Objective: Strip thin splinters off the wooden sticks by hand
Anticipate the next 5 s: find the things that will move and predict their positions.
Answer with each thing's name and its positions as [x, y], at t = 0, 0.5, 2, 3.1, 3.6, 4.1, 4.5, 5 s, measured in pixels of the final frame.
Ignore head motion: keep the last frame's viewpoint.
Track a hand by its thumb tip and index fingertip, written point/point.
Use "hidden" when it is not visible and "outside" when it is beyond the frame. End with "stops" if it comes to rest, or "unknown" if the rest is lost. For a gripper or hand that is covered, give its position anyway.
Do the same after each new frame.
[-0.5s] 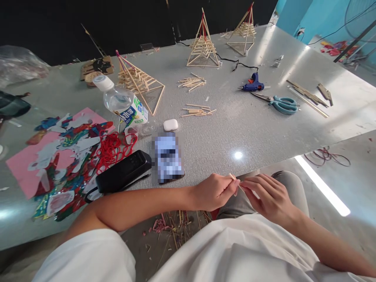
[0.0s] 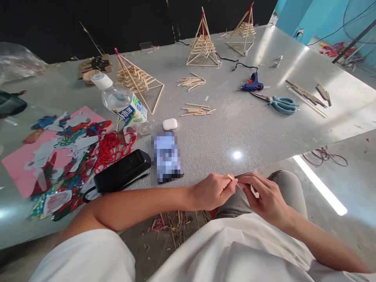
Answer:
thin wooden stick: [234, 179] [233, 184] [231, 172] [234, 188] [242, 195] [243, 192] [240, 193] [240, 187]
left hand: [236, 182]/[230, 195] [238, 189]/[226, 201] [232, 169]/[224, 186] [238, 189]/[227, 198] [238, 197]/[237, 203] [240, 194]/[240, 203] [241, 200]/[233, 204] [241, 191]/[240, 196]
right hand: [243, 183]/[237, 186] [237, 186]/[238, 194] [256, 185]/[252, 187] [242, 193]/[246, 205] [247, 195]/[255, 208] [250, 194]/[245, 204] [244, 195]/[248, 206] [242, 188]/[248, 197]

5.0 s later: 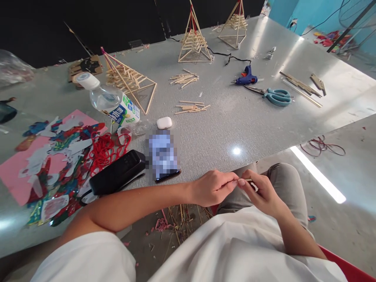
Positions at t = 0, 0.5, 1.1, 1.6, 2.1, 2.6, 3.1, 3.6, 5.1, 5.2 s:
thin wooden stick: [238, 181] [238, 172] [237, 172] [235, 171] [235, 169] [236, 171] [235, 170] [235, 169] [231, 164] [232, 164]
left hand: [239, 185]/[238, 191] [237, 178]/[236, 187] [236, 177]/[235, 188] [233, 176]/[233, 188] [235, 175]/[234, 188] [235, 176]/[235, 186] [233, 176]/[233, 185] [233, 175]/[234, 184] [231, 167]/[238, 173] [232, 166]/[236, 174]
right hand: [239, 182]/[246, 191] [239, 174]/[238, 176] [239, 174]/[236, 176] [239, 172]/[235, 174] [238, 171]/[234, 174] [238, 173]/[234, 175] [236, 172]/[233, 175] [237, 172]/[232, 175] [220, 199]/[222, 205] unknown

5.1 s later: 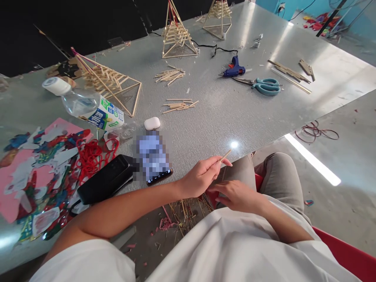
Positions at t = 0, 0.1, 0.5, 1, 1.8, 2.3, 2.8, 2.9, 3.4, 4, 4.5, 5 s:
thin wooden stick: [222, 159] [223, 159] [226, 167] [232, 171] [232, 172] [231, 173] [229, 172] [230, 171] [228, 174] [231, 168] [231, 176] [231, 184]
left hand: [222, 162]/[230, 168] [223, 161]/[228, 169] [230, 169]/[225, 182] [228, 177]/[235, 183] [229, 176]/[228, 187] [229, 176]/[224, 188] [228, 176]/[223, 188] [227, 175]/[224, 187] [229, 176]/[211, 184] [228, 173]/[220, 185] [232, 180]/[227, 188] [235, 187]/[212, 189]

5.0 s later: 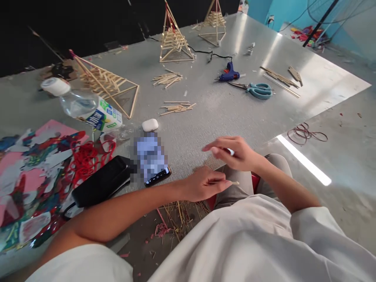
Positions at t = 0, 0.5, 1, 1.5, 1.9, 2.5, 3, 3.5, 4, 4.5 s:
thin wooden stick: [229, 182] [229, 176] [230, 176] [221, 186] [219, 181] [215, 173] [214, 170] [212, 166] [216, 165] [216, 165]
left hand: [232, 185]/[210, 188] [228, 180]/[238, 180] [225, 179]/[232, 184] [234, 192]/[218, 197] [226, 176]/[236, 179] [225, 174]/[228, 174] [224, 175]/[226, 179] [231, 168]/[224, 173] [225, 169]/[222, 178] [226, 166]/[229, 172]
right hand: [211, 153]/[201, 155] [154, 142]/[155, 143] [157, 137]/[157, 144] [156, 139]/[160, 147] [156, 156]/[160, 157] [156, 136]/[157, 144] [157, 135]/[157, 143] [185, 129]/[183, 143] [224, 164]/[218, 165] [229, 162]/[225, 163]

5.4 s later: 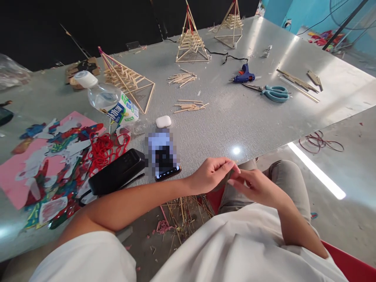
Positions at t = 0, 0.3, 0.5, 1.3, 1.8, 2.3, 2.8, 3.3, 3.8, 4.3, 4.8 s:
thin wooden stick: [232, 166] [234, 166] [238, 167] [234, 173] [237, 167] [240, 166] [232, 179] [237, 172] [238, 171] [237, 175] [239, 177]
left hand: [237, 163]/[237, 176] [239, 168]/[235, 180] [238, 172]/[231, 183] [238, 175]/[232, 187] [237, 173]/[246, 177] [241, 168]/[247, 171] [248, 178]/[227, 188] [232, 175]/[243, 177] [237, 176]/[235, 187] [245, 178]/[219, 194] [241, 174]/[249, 179]
right hand: [229, 184]/[232, 189] [242, 169]/[238, 167] [242, 165]/[238, 168] [243, 163]/[236, 165] [244, 165]/[239, 168] [248, 163]/[243, 164] [242, 174]/[237, 177] [254, 161]/[246, 164] [254, 161]/[246, 163] [245, 170]/[238, 171] [252, 164]/[246, 167]

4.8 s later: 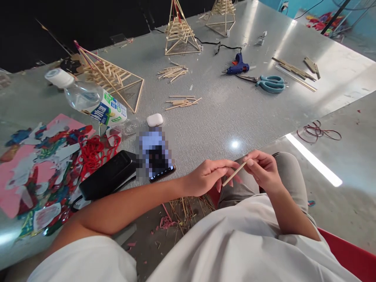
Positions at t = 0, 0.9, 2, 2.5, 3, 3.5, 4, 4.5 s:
thin wooden stick: [234, 173] [237, 166] [226, 173] [232, 165] [229, 167] [232, 168] [233, 165] [251, 164]
left hand: [235, 171]/[244, 174] [237, 176]/[236, 181] [234, 165]/[232, 179] [233, 172]/[237, 175] [235, 171]/[225, 183] [234, 172]/[228, 181] [232, 172]/[231, 179] [229, 193]/[235, 199]
right hand: [247, 160]/[241, 162] [252, 157]/[249, 160] [238, 165]/[237, 170] [244, 155]/[245, 164] [235, 164]/[238, 171] [237, 161]/[240, 169] [240, 156]/[243, 167] [263, 152]/[261, 160]

